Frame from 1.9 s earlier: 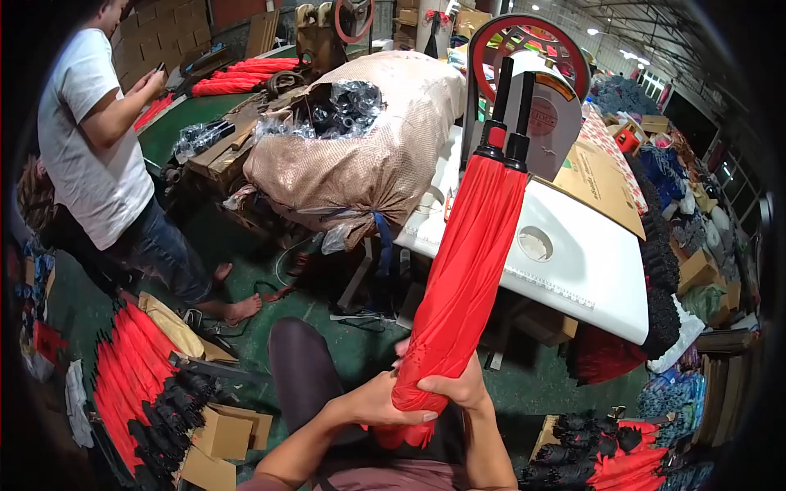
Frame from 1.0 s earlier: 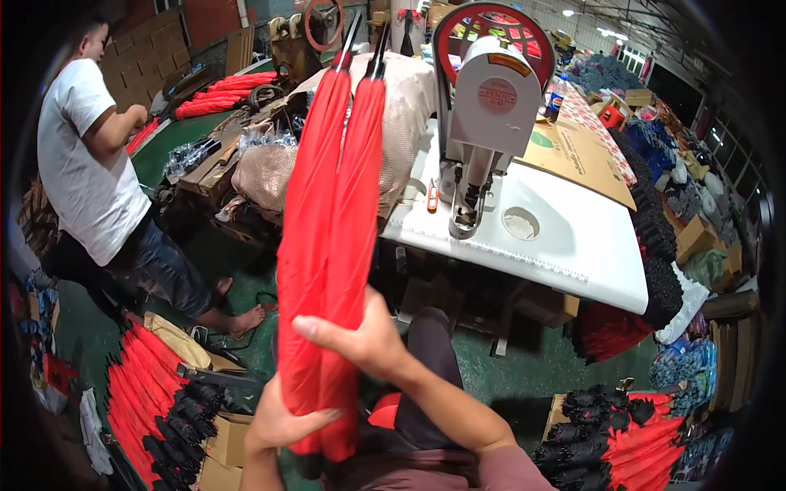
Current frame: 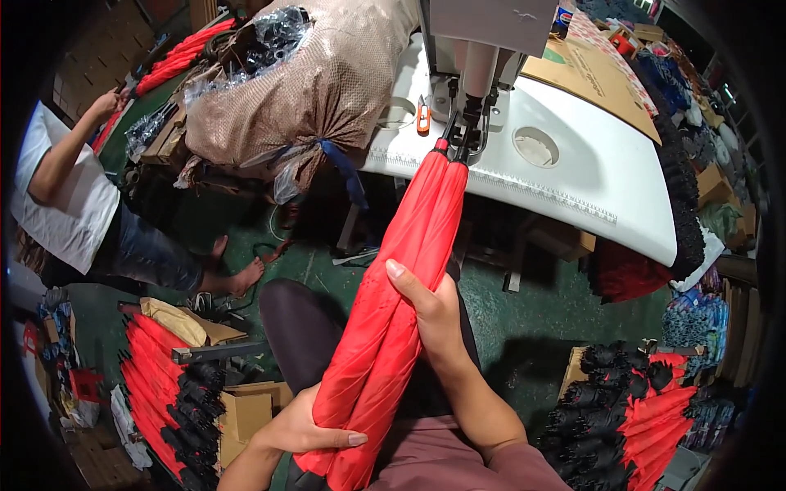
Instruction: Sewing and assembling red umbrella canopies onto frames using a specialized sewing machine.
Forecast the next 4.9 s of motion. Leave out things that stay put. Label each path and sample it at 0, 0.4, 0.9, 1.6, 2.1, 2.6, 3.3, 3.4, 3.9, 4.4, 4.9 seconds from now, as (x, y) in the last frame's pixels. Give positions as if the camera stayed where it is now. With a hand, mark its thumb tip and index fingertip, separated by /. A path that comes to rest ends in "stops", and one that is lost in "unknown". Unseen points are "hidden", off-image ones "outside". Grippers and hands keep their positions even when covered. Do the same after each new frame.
pair of folded red umbrellas: (391, 307) (393, 301) (394, 304) (405, 314) (403, 316) (397, 328) (267, 381) (232, 391) (173, 442) (159, 401) (146, 384)
left hand: (367, 444)/(368, 381) (365, 439)/(367, 380) (367, 439)/(370, 385) (368, 444)/(373, 390) (369, 443)/(374, 387) (367, 448)/(370, 390) (348, 456)/(278, 426) (328, 462)/(260, 439) (209, 447)/(184, 451) (175, 394)/(161, 402) (166, 379)/(164, 376)
right hand: (396, 265)/(393, 255) (396, 258)/(389, 251) (398, 260)/(391, 250) (409, 270)/(404, 256) (409, 269)/(404, 254) (404, 285)/(404, 268) (261, 382)/(264, 348) (244, 406)/(240, 369) (319, 386)/(313, 381) (353, 357)/(351, 362) (356, 352)/(354, 354)

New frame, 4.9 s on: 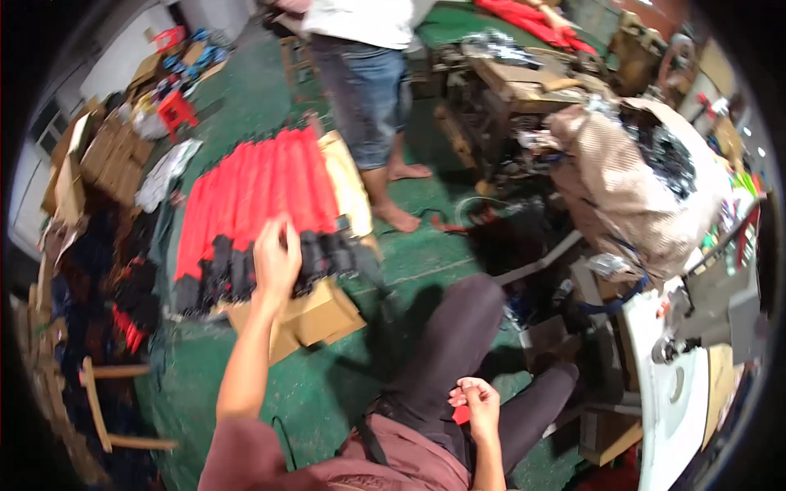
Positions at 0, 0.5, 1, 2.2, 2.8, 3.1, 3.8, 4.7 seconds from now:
left hand: (292, 224)/(290, 218) (529, 372)/(532, 370) (491, 353)/(496, 347) (529, 312)/(513, 307) (499, 379)/(505, 339) (497, 393)/(500, 350) (512, 363)/(509, 365) (427, 377)/(429, 380)
right hand: (466, 382)/(459, 380) (469, 367)/(486, 346) (461, 425)/(473, 380) (545, 417)/(527, 397) (559, 420)/(541, 404) (562, 422)/(544, 407) (546, 412)/(523, 398) (558, 425)/(537, 414)

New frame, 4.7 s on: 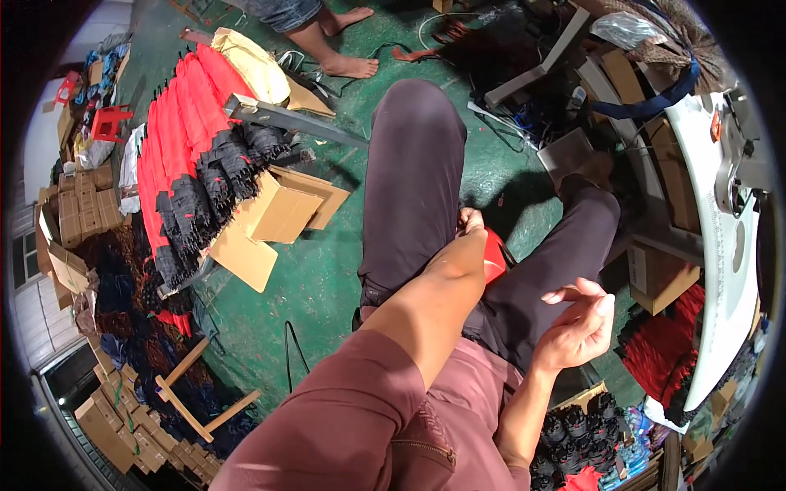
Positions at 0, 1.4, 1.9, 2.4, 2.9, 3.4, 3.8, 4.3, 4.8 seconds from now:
left hand: (447, 224)/(450, 228) (540, 209)/(530, 212) (510, 213)/(520, 197) (526, 217)/(524, 210) (527, 221)/(525, 214) (531, 224)/(529, 215) (535, 224)/(530, 220) (533, 222)/(528, 216) (591, 214)/(590, 207)
right hand: (609, 302)/(578, 278) (573, 245)/(558, 238) (501, 217)/(503, 210) (572, 397)/(564, 388) outside (539, 490)/outside (533, 485)/outside outside outside

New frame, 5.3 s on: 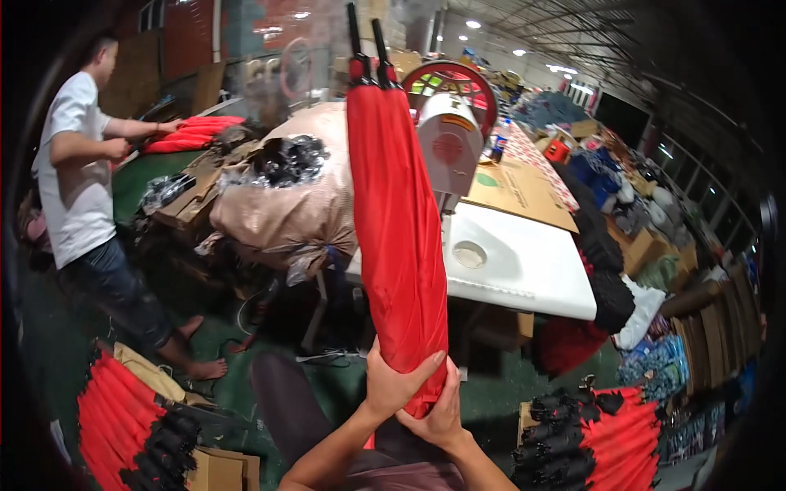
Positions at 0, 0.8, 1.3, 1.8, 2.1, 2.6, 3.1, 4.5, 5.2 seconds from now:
pair of folded red umbrellas: (399, 245) (398, 289) (402, 290) (409, 297) (412, 295) (366, 253) (336, 368) (370, 357) (370, 365)
left hand: (438, 358)/(411, 324) (401, 399)/(398, 365) (412, 406)/(412, 375) (415, 416)/(416, 373) (414, 419)/(408, 380) (385, 411)/(354, 351) outside/(307, 447) (354, 462)/(347, 420) (348, 470)/(340, 428)
right hand: (393, 403)/(443, 359) (406, 346)/(419, 334) (401, 352)/(419, 331) (395, 377)/(394, 350) (392, 374)/(395, 348) (349, 322)/(345, 293) (331, 351)/(327, 342) (374, 319)/(368, 315) (377, 332)/(373, 324)

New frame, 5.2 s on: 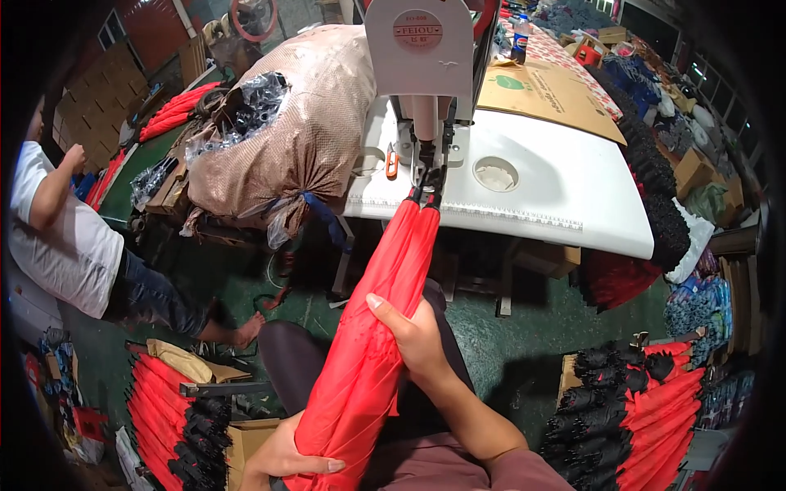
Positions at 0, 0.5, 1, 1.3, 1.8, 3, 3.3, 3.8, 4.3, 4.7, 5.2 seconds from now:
pair of folded red umbrellas: (366, 341) (372, 341) (372, 341) (377, 340) (382, 349) (386, 372) (383, 376) (393, 383) (395, 383) (396, 383) (401, 380)
right hand: (375, 297)/(373, 285) (386, 287)/(383, 276) (386, 287)/(382, 276) (387, 289)/(385, 278) (381, 329)/(385, 314) (401, 328)/(405, 310) (416, 327)/(405, 309) (426, 319)/(424, 305) stops

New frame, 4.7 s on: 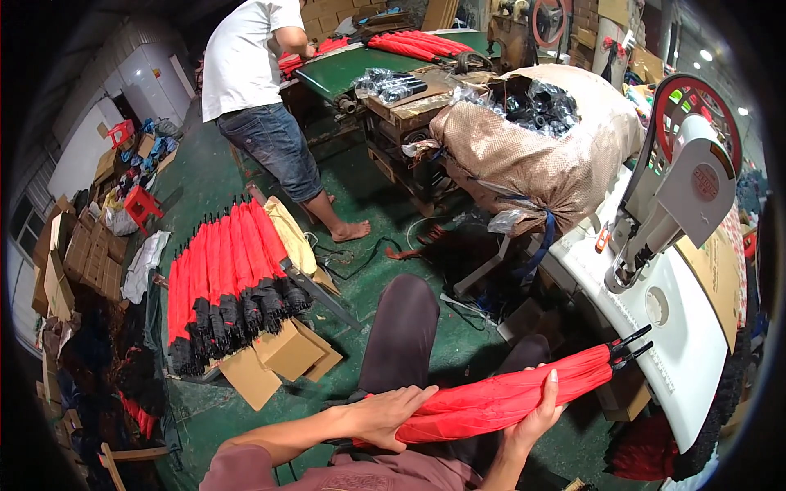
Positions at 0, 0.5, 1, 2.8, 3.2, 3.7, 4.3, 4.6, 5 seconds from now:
pair of folded red umbrellas: (489, 404) (489, 404) (497, 406) (426, 370) (362, 361) (210, 356) (184, 304) stops
left hand: (405, 442)/(435, 386) (404, 441)/(434, 387) (404, 442)/(437, 390) (329, 446)/(361, 397) (323, 449)/(345, 390) (238, 391)/(235, 365) (187, 302)/(177, 300) (203, 315)/(194, 312) (207, 332)/(195, 329)

